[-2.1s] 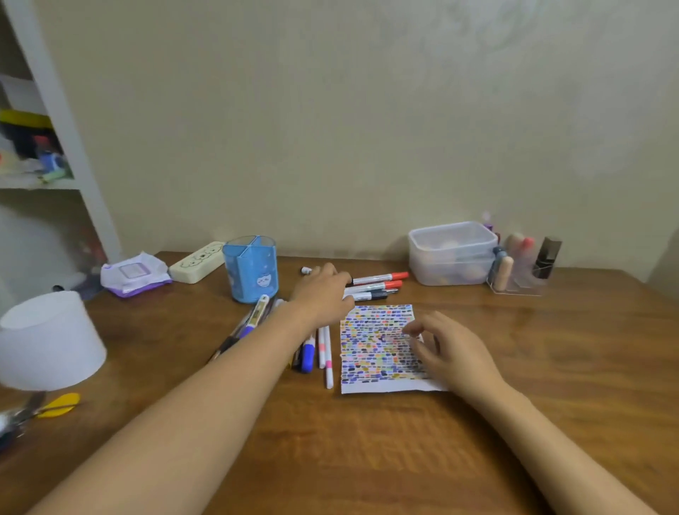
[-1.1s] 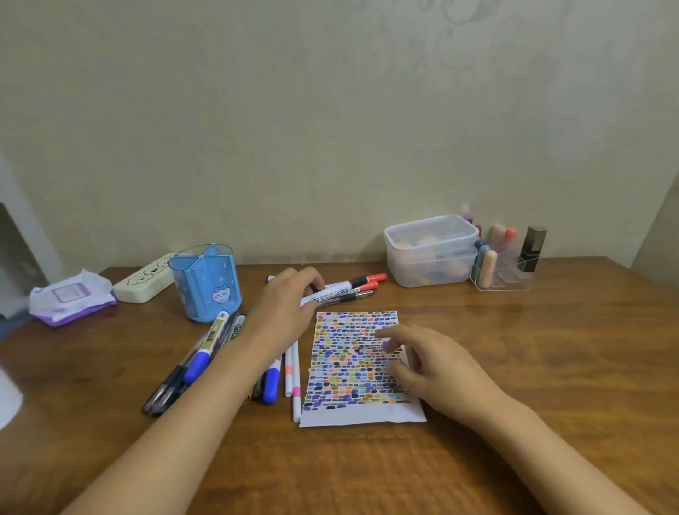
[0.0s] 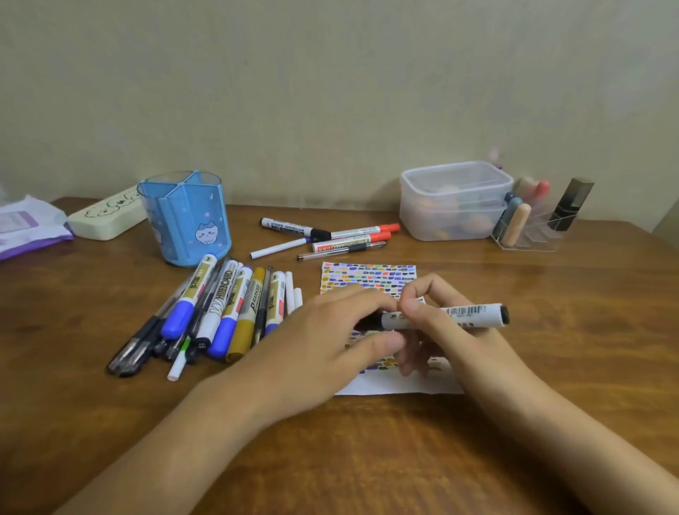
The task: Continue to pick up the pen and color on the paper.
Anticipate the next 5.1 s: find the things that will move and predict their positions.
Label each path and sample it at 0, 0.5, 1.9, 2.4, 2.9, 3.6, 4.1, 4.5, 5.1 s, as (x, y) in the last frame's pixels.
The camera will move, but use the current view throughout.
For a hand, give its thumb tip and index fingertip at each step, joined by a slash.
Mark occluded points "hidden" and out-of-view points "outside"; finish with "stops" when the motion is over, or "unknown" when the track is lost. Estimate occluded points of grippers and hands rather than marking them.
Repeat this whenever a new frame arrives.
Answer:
white marker with black cap: (440, 317) (441, 327) (436, 322) (432, 327) (435, 326) (435, 324) (431, 327) (450, 310) (433, 298)
left hand: (406, 338)/(410, 314) (415, 344)/(402, 351) (360, 391)/(375, 320) (361, 393)/(373, 327) (361, 395)/(371, 330) (360, 392)/(372, 327) (366, 399)/(371, 298) (316, 306)/(352, 279) (339, 323)/(364, 307)
right hand: (398, 295)/(405, 314) (396, 308)/(406, 345) (387, 355)/(398, 350) (385, 360)/(395, 354) (387, 357)/(400, 355) (388, 359)/(400, 355) (382, 357)/(400, 353) (394, 332)/(408, 329) (422, 301)/(412, 296)

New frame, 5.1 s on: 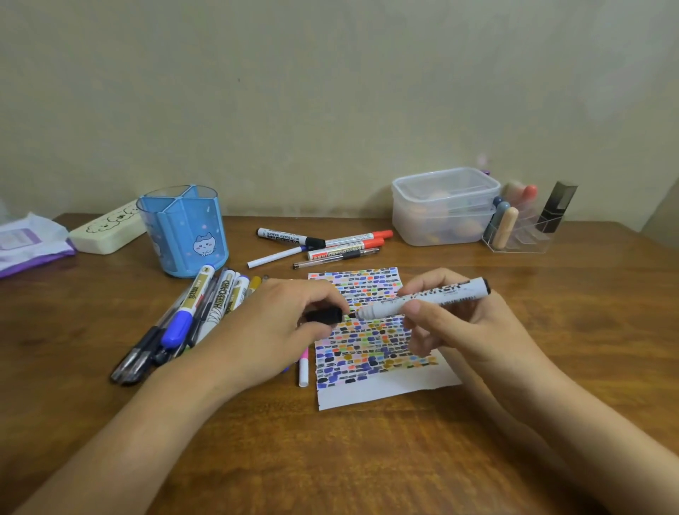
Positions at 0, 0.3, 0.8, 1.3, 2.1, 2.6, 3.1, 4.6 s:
white marker with black cap: (420, 301) (406, 304) (384, 319) (382, 315) (126, 324) hidden hidden hidden
clear gel pen with black grip: (336, 258) (336, 258) (336, 258) (336, 258) hidden hidden hidden (350, 252)
left hand: (332, 327)/(355, 311) (338, 327)/(358, 306) (343, 325)/(355, 310) (347, 322)/(359, 305) (105, 363)/(110, 330) unknown
right hand: (408, 303)/(400, 299) (410, 297)/(401, 295) (389, 330)/(386, 318) (392, 314)/(390, 320) (151, 330)/(156, 292) unknown

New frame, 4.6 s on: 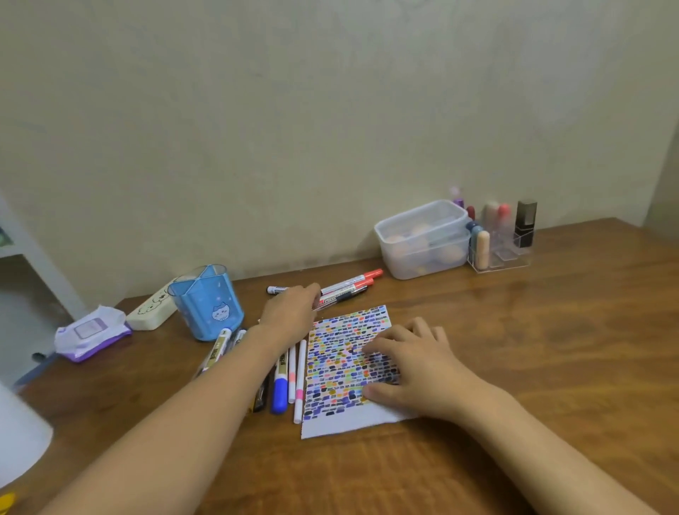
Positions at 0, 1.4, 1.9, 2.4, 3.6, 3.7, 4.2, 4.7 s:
clear gel pen with black grip: (342, 297) (385, 354) (378, 358) (408, 337) (385, 353) (385, 350) (382, 356) (381, 359)
left hand: (313, 305)/(317, 302) (340, 371)/(346, 359) (330, 369)/(322, 385) (295, 345)/(311, 352) (339, 420)/(343, 370) (339, 422)/(342, 373) stops
right hand: (358, 381)/(358, 339) (355, 345)/(343, 349) (351, 342)/(335, 358) (378, 328)/(356, 344) (356, 402)/(354, 402) (356, 400)/(355, 399) (349, 404)/(352, 401) (350, 403)/(349, 401)

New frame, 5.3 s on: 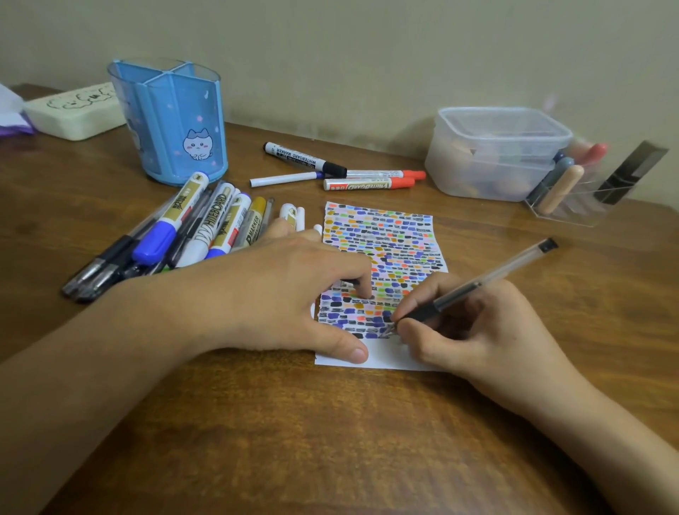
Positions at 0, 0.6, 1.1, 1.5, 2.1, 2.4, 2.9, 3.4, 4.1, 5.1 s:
clear gel pen with black grip: (474, 286) (478, 281) (476, 285) (480, 279) (477, 283) (476, 286) (475, 284) (513, 261) (473, 262) (423, 260)
left hand: (381, 353)/(374, 290) (382, 353)/(376, 290) (382, 351)/(375, 291) (384, 353)/(377, 292) (383, 352)/(378, 290) (381, 352)/(379, 289) (379, 350)/(379, 288) (392, 288)/(380, 282) (369, 274)/(404, 260) (398, 269)/(400, 261)
right hand: (396, 332)/(399, 332) (405, 331)/(401, 327) (397, 330)/(400, 330) (404, 328)/(406, 327) (406, 330)/(403, 327) (398, 330)/(402, 330) (408, 330)/(404, 328) (424, 279)/(425, 277) (455, 248)/(441, 257) (451, 257)/(440, 260)

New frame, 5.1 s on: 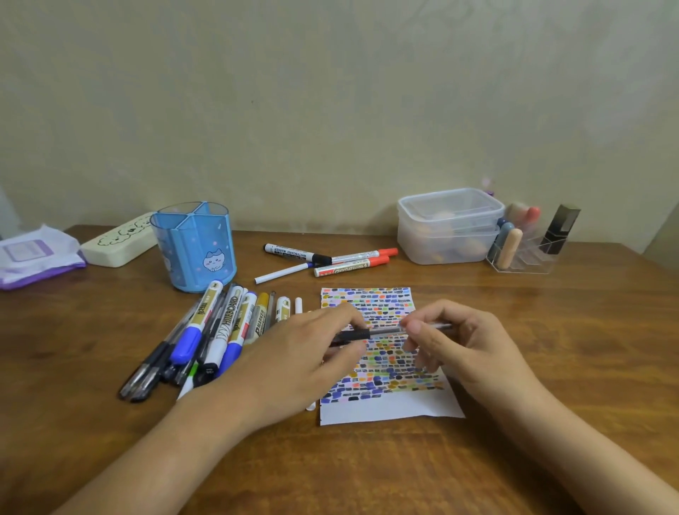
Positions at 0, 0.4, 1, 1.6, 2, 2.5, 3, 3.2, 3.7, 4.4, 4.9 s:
clear gel pen with black grip: (388, 331) (382, 336) (377, 338) (281, 307) hidden hidden hidden hidden hidden hidden hidden
thick white marker with red cap: (351, 265) (351, 265) (351, 265) (351, 265) (351, 265) (351, 265) (351, 265) (351, 265) (350, 272) (405, 326) (425, 349)
left hand: (370, 342)/(372, 334) (370, 335)/(366, 339) (365, 333)/(358, 345) (298, 301)/(304, 294) (292, 308)/(293, 306) (332, 339)/(337, 324) (350, 358)/(353, 321) (346, 359)/(351, 322) (342, 360)/(350, 322) (390, 363)/(388, 327) (379, 352)/(391, 350)
right hand: (408, 326)/(402, 330) (402, 330)/(400, 347) (402, 327)/(400, 364) (403, 327)/(389, 322) (400, 333)/(386, 344) (390, 346)/(381, 346) (371, 285)/(359, 254) (364, 270)/(350, 246) (361, 268)/(358, 258) (396, 337)/(392, 319) (397, 335)/(403, 357)

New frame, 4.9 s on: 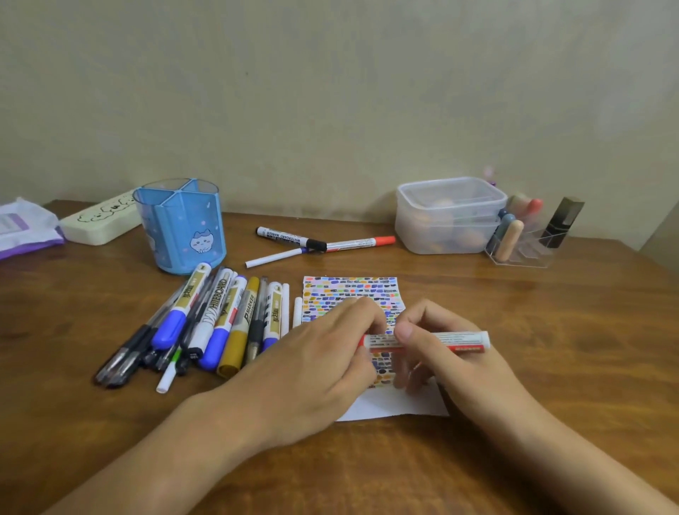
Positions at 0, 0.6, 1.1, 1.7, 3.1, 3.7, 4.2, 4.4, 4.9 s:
thick white marker with red cap: (424, 341) (424, 355) hidden hidden (429, 344) stops
left hand: (375, 343)/(388, 341) (394, 360)/(384, 356) unknown
right hand: (395, 325)/(400, 349) (388, 334)/(388, 379) unknown

